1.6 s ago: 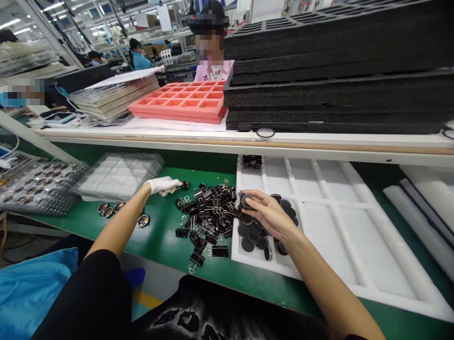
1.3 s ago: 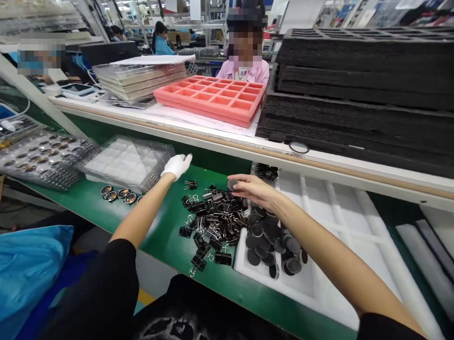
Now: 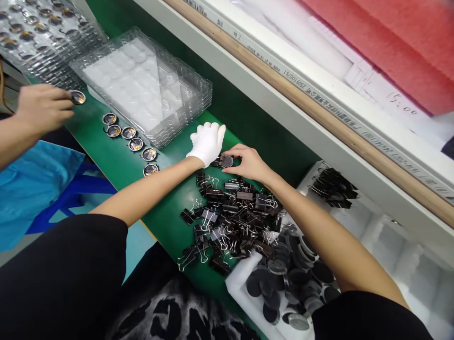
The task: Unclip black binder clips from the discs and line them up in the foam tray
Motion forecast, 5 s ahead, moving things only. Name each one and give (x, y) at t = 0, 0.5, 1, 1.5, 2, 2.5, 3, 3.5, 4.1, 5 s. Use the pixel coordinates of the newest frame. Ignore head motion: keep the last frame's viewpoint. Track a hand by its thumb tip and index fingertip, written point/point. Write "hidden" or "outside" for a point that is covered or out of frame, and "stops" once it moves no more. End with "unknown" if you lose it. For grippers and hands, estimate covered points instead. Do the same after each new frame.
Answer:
black disc on round casing: (227, 161) (226, 161) (224, 161) (223, 155) (217, 153) (218, 152) (215, 147) (214, 155) (220, 157) (219, 154)
black binder clip: (217, 161) (217, 161) (215, 160) (215, 152) (208, 150) (209, 151) (205, 146) (205, 152) (211, 154) (211, 153)
black binder clip: hidden hidden hidden (236, 178) (230, 157) stops
left hand: (222, 129)/(217, 132) (222, 129)/(218, 132) (219, 148)/(213, 141) (217, 143)/(206, 151) (206, 137)/(200, 148) (205, 138)/(199, 148) (205, 136)/(197, 147) (206, 143)/(197, 154) (213, 146)/(203, 156) (209, 158)/(211, 148)
right hand: (223, 171)/(220, 157) (220, 171)/(218, 157) (239, 180)/(237, 170) (236, 185)/(235, 177) (228, 159)/(234, 164) (231, 154)/(232, 154) (232, 116)/(236, 122) (238, 122)/(235, 129) (246, 125)/(240, 130) (248, 117)/(241, 125)

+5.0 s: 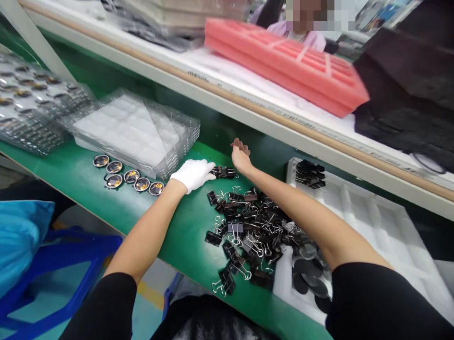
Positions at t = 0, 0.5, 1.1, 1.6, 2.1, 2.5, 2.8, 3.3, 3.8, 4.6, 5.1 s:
black disc on round casing: (223, 172) (227, 169) (247, 182) (246, 181) (238, 177) (238, 175) (238, 174) (246, 179) (333, 188) hidden hidden
black binder clip: (216, 172) (219, 169) (237, 180) (231, 177) (227, 172) (227, 173) (229, 173) (237, 175) (318, 184) hidden hidden
black binder clip: (231, 174) (234, 169) (254, 183) (257, 181) (248, 176) (249, 174) (248, 174) (256, 177) hidden hidden hidden
left hand: (215, 177)/(213, 169) (216, 157)/(210, 171) (237, 165)/(224, 184) (233, 159)/(216, 177) (227, 153)/(214, 175) (228, 152)/(215, 175) (230, 153)/(216, 176) (229, 152)/(226, 169) (232, 159)/(233, 168) (229, 164)/(229, 167) (165, 209)/(161, 191)
right hand: (237, 138)/(231, 146) (233, 172)/(231, 168) (247, 183)/(247, 183) (242, 185)/(246, 186) (234, 179)/(238, 181) (231, 179)/(235, 180) (230, 181)/(235, 179) (245, 181)/(245, 181) (327, 187)/(322, 181) (321, 211)/(317, 207) (336, 226)/(325, 219)

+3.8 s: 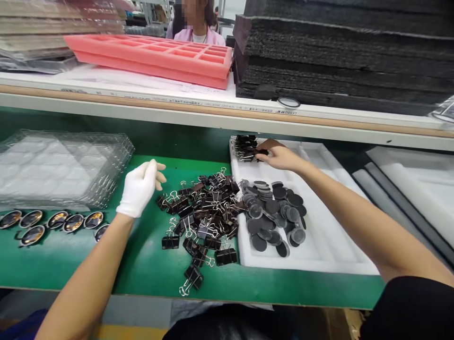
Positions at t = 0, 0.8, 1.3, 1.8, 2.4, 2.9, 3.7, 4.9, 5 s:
black disc: hidden hidden (263, 180) (261, 187) (253, 186) (256, 176) (250, 192) (261, 172) (262, 171)
round casing with orange insert: (101, 232) (102, 237) (103, 240) (139, 232) (242, 185) (255, 177) (250, 194) (261, 174) (262, 173)
black binder clip: hidden hidden hidden hidden hidden hidden (237, 179) (249, 179) (251, 178)
left hand: (154, 161)/(165, 169) (145, 168)/(153, 171) (107, 241)/(98, 225) (144, 233)/(132, 231) (247, 188)/(233, 177) (209, 161)/(202, 161) (231, 173)/(211, 186) (245, 190)/(222, 194) (246, 190)/(223, 195)
right hand: (256, 154)/(252, 151) (255, 175)/(255, 173) (265, 183)/(264, 181) (261, 185)/(256, 187) (255, 187)/(255, 180) (259, 178)/(259, 176) (253, 190)/(246, 184) (264, 171)/(261, 168) (263, 171)/(261, 168)

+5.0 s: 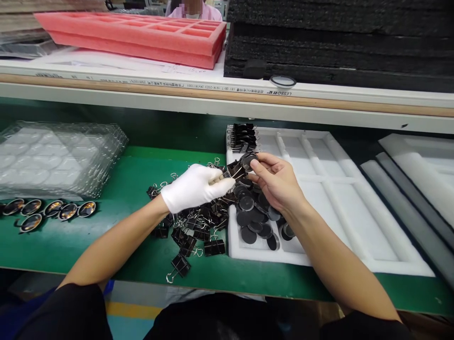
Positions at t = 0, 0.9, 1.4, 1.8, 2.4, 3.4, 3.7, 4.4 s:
black disc: (249, 161) (262, 159) (244, 172) (239, 187) (238, 194) (250, 180) (252, 176) (262, 151)
round casing with orange insert: (248, 163) (261, 161) (243, 174) (238, 189) (236, 195) (249, 183) (252, 179) (262, 153)
black binder clip: (236, 169) (264, 169) (239, 179) (238, 167) (232, 174) (265, 180) (268, 169) (274, 150)
black binder clip: hidden hidden (186, 158) (222, 179) (224, 187) (233, 184) (237, 177) (252, 153)
left hand: (232, 181)/(207, 186) (185, 173)/(171, 176) (185, 152)/(170, 165) (217, 174)/(204, 173) (223, 186)/(201, 188) (231, 194)/(214, 194) (231, 169)/(224, 196) (219, 163)/(215, 154)
right hand: (249, 161)/(249, 158) (266, 149)/(266, 157) (242, 169)/(240, 166) (234, 187)/(228, 182) (232, 194)/(225, 188) (249, 187)/(238, 174) (255, 181)/(252, 171) (257, 158)/(253, 151)

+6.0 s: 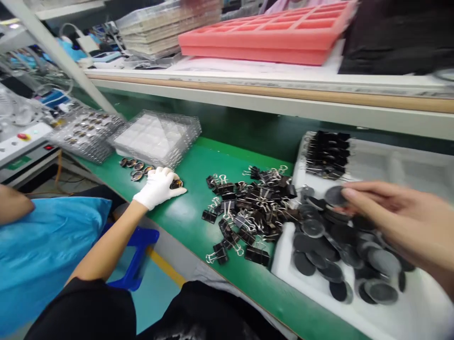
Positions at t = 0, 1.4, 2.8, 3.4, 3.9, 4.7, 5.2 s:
black disc: hidden (303, 157) (341, 149) (320, 180) (341, 159) (342, 153) (335, 160)
round casing with orange insert: (177, 184) (299, 157) (342, 150) (321, 181) (344, 160) (345, 155) (338, 162)
black binder clip: hidden hidden (306, 146) (312, 161) (316, 160) (350, 135) (346, 142)
left hand: (184, 190)/(176, 181) (301, 160)/(292, 162) (291, 146)/(279, 153) (303, 175)/(270, 172) (304, 170)/(272, 173) (271, 181)/(264, 179) (274, 184)/(259, 182)

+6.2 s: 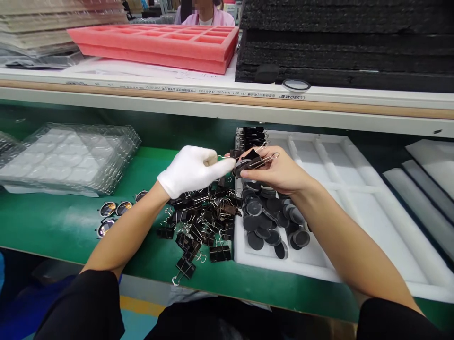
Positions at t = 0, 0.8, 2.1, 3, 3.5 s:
black disc: (242, 165) (249, 151) (272, 155) hidden hidden
round casing with orange insert: (241, 168) (249, 153) (272, 157) hidden hidden
black binder clip: (253, 158) (261, 143) (283, 153) hidden hidden
black binder clip: (233, 161) (238, 156) (261, 158) hidden hidden
left hand: (231, 158)/(204, 172) (235, 167)/(224, 179) (221, 151)/(221, 142) (175, 155)/(175, 155) (141, 206)/(133, 188)
right hand: (238, 178)/(239, 167) (245, 151)/(254, 151) (261, 163)/(262, 156) (231, 157)/(225, 158) (225, 171)/(223, 168)

